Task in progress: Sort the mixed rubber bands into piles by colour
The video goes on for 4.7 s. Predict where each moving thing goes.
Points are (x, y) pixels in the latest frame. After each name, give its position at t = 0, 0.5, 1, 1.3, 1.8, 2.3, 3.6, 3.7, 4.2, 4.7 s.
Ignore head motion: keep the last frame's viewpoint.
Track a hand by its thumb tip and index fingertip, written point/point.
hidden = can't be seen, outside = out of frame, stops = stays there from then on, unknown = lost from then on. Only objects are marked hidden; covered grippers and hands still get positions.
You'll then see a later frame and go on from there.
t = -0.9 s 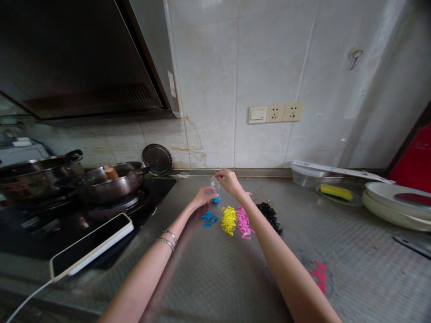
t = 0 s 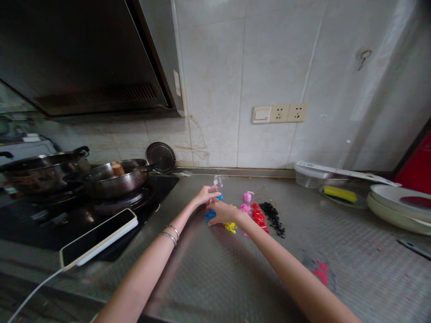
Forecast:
bunch of blue rubber bands: (211, 214) (209, 214) (208, 211) (210, 194) (218, 174) (218, 178) hidden hidden hidden hidden
left hand: (220, 194)/(219, 191) (220, 194)/(220, 190) (219, 195)/(220, 191) (218, 195)/(219, 195) (220, 194)/(220, 191) (220, 194)/(220, 191) (221, 194)/(219, 190) (218, 194)/(214, 188) (207, 218)/(207, 215) (210, 206)/(211, 207)
right hand: (209, 225)/(207, 213) (213, 215)/(210, 216) (212, 211)/(210, 213) (215, 193)/(212, 195) (220, 175)/(219, 175) (218, 177)/(218, 177) (217, 190)/(220, 178) stops

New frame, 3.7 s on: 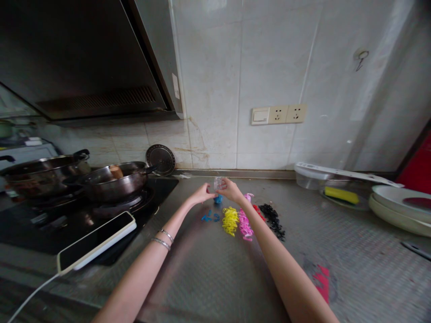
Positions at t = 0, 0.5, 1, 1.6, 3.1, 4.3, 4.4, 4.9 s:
bunch of blue rubber bands: (206, 218) (208, 219) (209, 212) (210, 214) (218, 179) hidden hidden hidden
left hand: (217, 196)/(214, 190) (206, 221)/(206, 217) (209, 208)/(210, 210) (210, 214)/(210, 213) (217, 179)/(218, 179) (222, 195)/(220, 192) stops
right hand: (217, 192)/(219, 180) (217, 192)/(219, 180) (217, 192)/(218, 181) (217, 191)/(218, 183) (217, 192)/(218, 183) (223, 191)/(225, 193) (222, 200)/(222, 200) (220, 218)/(218, 219)

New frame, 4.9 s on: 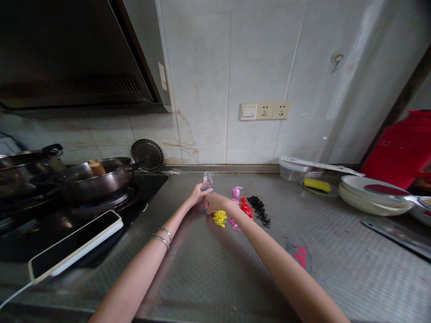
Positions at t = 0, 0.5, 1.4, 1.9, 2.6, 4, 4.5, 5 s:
small bunch of blue rubber bands: (207, 211) (207, 196) (208, 169) hidden hidden hidden hidden hidden
bunch of yellow rubber bands: hidden hidden hidden hidden hidden (219, 208) (217, 204) (207, 172)
right hand: (210, 212)/(208, 212) (210, 198)/(207, 198) (211, 169)/(206, 168) (223, 184)/(218, 183) (229, 208)/(225, 203) (225, 214)/(218, 213) (223, 204)/(218, 202) (210, 172)/(209, 172)

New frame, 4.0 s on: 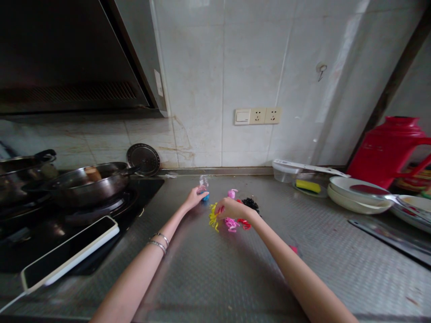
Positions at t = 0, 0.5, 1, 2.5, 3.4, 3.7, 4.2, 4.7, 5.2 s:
small clear plastic jar: (205, 188) (205, 189) (205, 190) (204, 188) (204, 189) (205, 191) (204, 189) (211, 184) (218, 189)
bunch of yellow rubber bands: (215, 211) (213, 208) (203, 175) (204, 190) (203, 191) (204, 193) hidden hidden hidden
left hand: (208, 194)/(207, 190) (208, 193)/(207, 190) (208, 193)/(207, 189) (208, 193)/(207, 189) (208, 194)/(208, 189) (208, 194)/(207, 189) (209, 193)/(208, 189) (213, 195)/(210, 186) (217, 191)/(215, 195)
right hand: (221, 217)/(214, 216) (218, 207)/(214, 206) (206, 176)/(205, 176) (220, 179)/(216, 178) (213, 178)/(211, 177) (207, 171)/(204, 169) (205, 184)/(206, 177) (211, 184)/(213, 178) (217, 187)/(220, 180)

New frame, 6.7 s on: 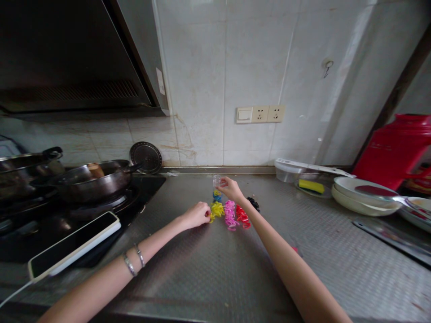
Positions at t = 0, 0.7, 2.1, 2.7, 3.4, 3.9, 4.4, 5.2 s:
bunch of yellow rubber bands: (211, 216) (217, 173) hidden hidden hidden hidden hidden hidden
bunch of yellow rubber bands: hidden hidden hidden hidden hidden (216, 209) (214, 205) (216, 173)
left hand: (209, 218)/(210, 220) (215, 175)/(216, 175) (211, 177)/(213, 171) (221, 193)/(221, 186) stops
right hand: (217, 187)/(219, 181) (217, 187)/(219, 181) (217, 187)/(219, 181) (217, 188)/(218, 180) (221, 203)/(218, 203) (219, 212)/(218, 211) (217, 207)/(215, 207) (217, 176)/(216, 174)

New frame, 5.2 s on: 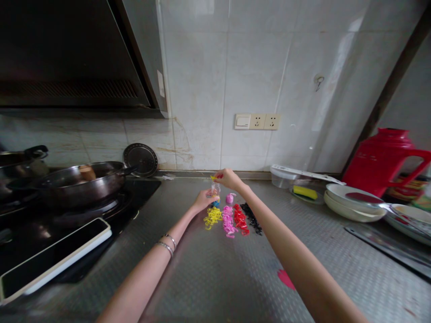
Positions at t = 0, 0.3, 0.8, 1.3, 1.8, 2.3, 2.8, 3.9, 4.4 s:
small bunch of yellow rubber bands: hidden hidden hidden (208, 225) (208, 225) (208, 225) (208, 225) (207, 225) (210, 198)
left hand: (218, 198)/(218, 193) (218, 198)/(218, 193) (218, 198)/(218, 194) (218, 199)/(218, 193) (219, 199)/(218, 194) (208, 206)/(207, 205) (207, 214)/(209, 218) (208, 227)/(208, 228) (208, 200)/(209, 201)
right hand: (216, 181)/(214, 179) (216, 181)/(216, 181) (216, 181)/(218, 182) (218, 178)/(218, 176) (215, 191)/(216, 188) stops

